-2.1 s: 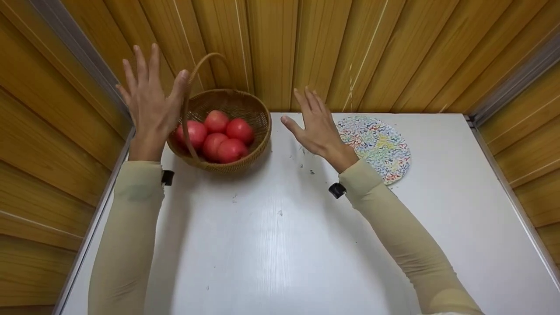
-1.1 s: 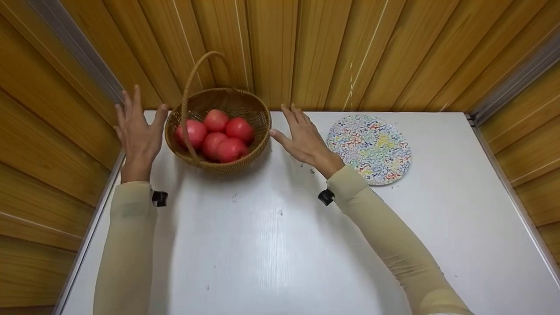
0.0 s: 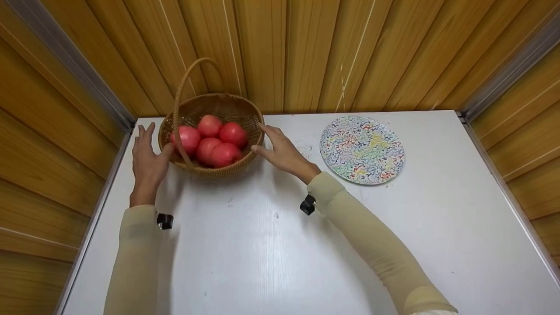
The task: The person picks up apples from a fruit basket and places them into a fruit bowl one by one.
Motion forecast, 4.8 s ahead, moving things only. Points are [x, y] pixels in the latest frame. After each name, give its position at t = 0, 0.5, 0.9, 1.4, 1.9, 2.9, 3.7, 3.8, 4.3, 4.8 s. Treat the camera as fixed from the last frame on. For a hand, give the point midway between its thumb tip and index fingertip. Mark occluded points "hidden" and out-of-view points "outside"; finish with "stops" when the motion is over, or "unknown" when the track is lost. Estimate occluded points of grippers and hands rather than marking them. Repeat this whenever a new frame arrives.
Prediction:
wicker basket with handle: [212, 134] [212, 134] [213, 134] [212, 135] [212, 135] [225, 134] [236, 132] [238, 132] [248, 131] [256, 131]
red apple: [233, 135] [233, 135] [233, 135] [233, 135] [234, 134] [244, 134] [255, 134] [257, 134] [266, 134] [273, 134]
red-yellow apple: [225, 154] [225, 154] [225, 154] [225, 154] [227, 156] [239, 157] [249, 156] [251, 156] [259, 156] [265, 156]
left hand: [164, 134] [167, 141] [169, 143] [170, 146] [172, 147] [184, 145] [196, 143] [197, 142] [207, 140] [215, 137]
right hand: [259, 137] [259, 135] [260, 135] [261, 136] [262, 137] [276, 138] [287, 139] [289, 139] [297, 140] [304, 142]

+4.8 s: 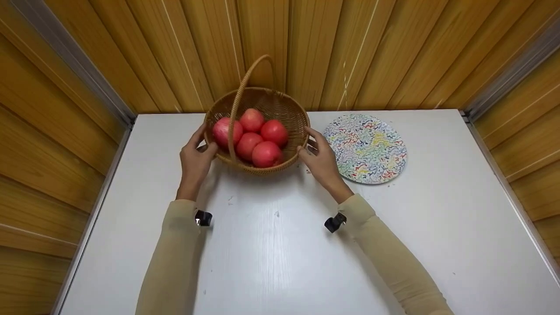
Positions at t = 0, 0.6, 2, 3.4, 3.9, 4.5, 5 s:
wicker basket with handle: [257, 129] [263, 129] [269, 129] stops
left hand: [215, 134] [221, 133] [229, 136] stops
right hand: [306, 140] [312, 142] [319, 144] [289, 138] [287, 140] [286, 138] [288, 136]

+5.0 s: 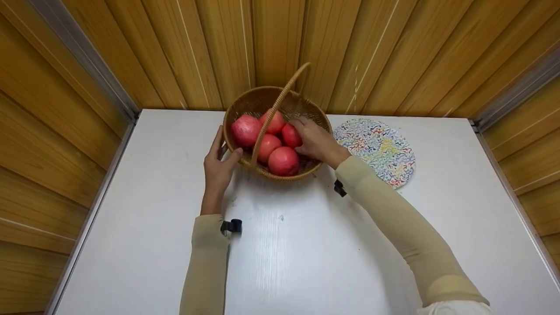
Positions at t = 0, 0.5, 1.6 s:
red apple: [293, 135] [297, 127] [319, 117]
right hand: [296, 138] [301, 129] [327, 119]

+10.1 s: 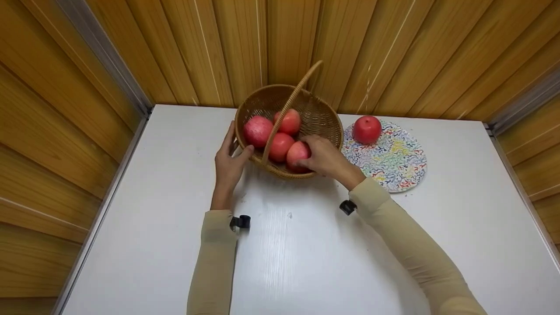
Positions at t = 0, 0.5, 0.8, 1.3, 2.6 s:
red-yellow apple: [300, 156] [300, 155] [301, 154] [305, 150] [330, 123]
right hand: [300, 155] [300, 155] [302, 153] [307, 149] [337, 124]

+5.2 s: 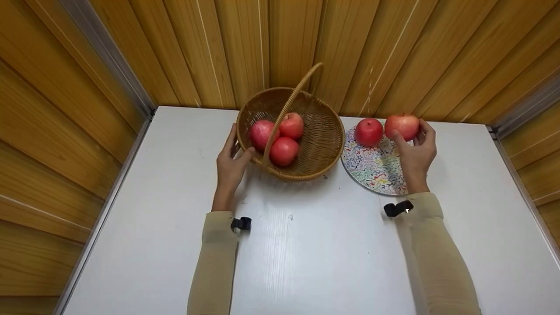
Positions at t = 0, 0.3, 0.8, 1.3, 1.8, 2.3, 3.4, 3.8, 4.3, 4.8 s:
red-yellow apple: [402, 128] [400, 133] [400, 138] stops
right hand: [411, 127] [412, 132] [412, 137] [412, 138] [412, 140] [411, 140] [411, 143] [410, 143] [417, 139] [410, 130]

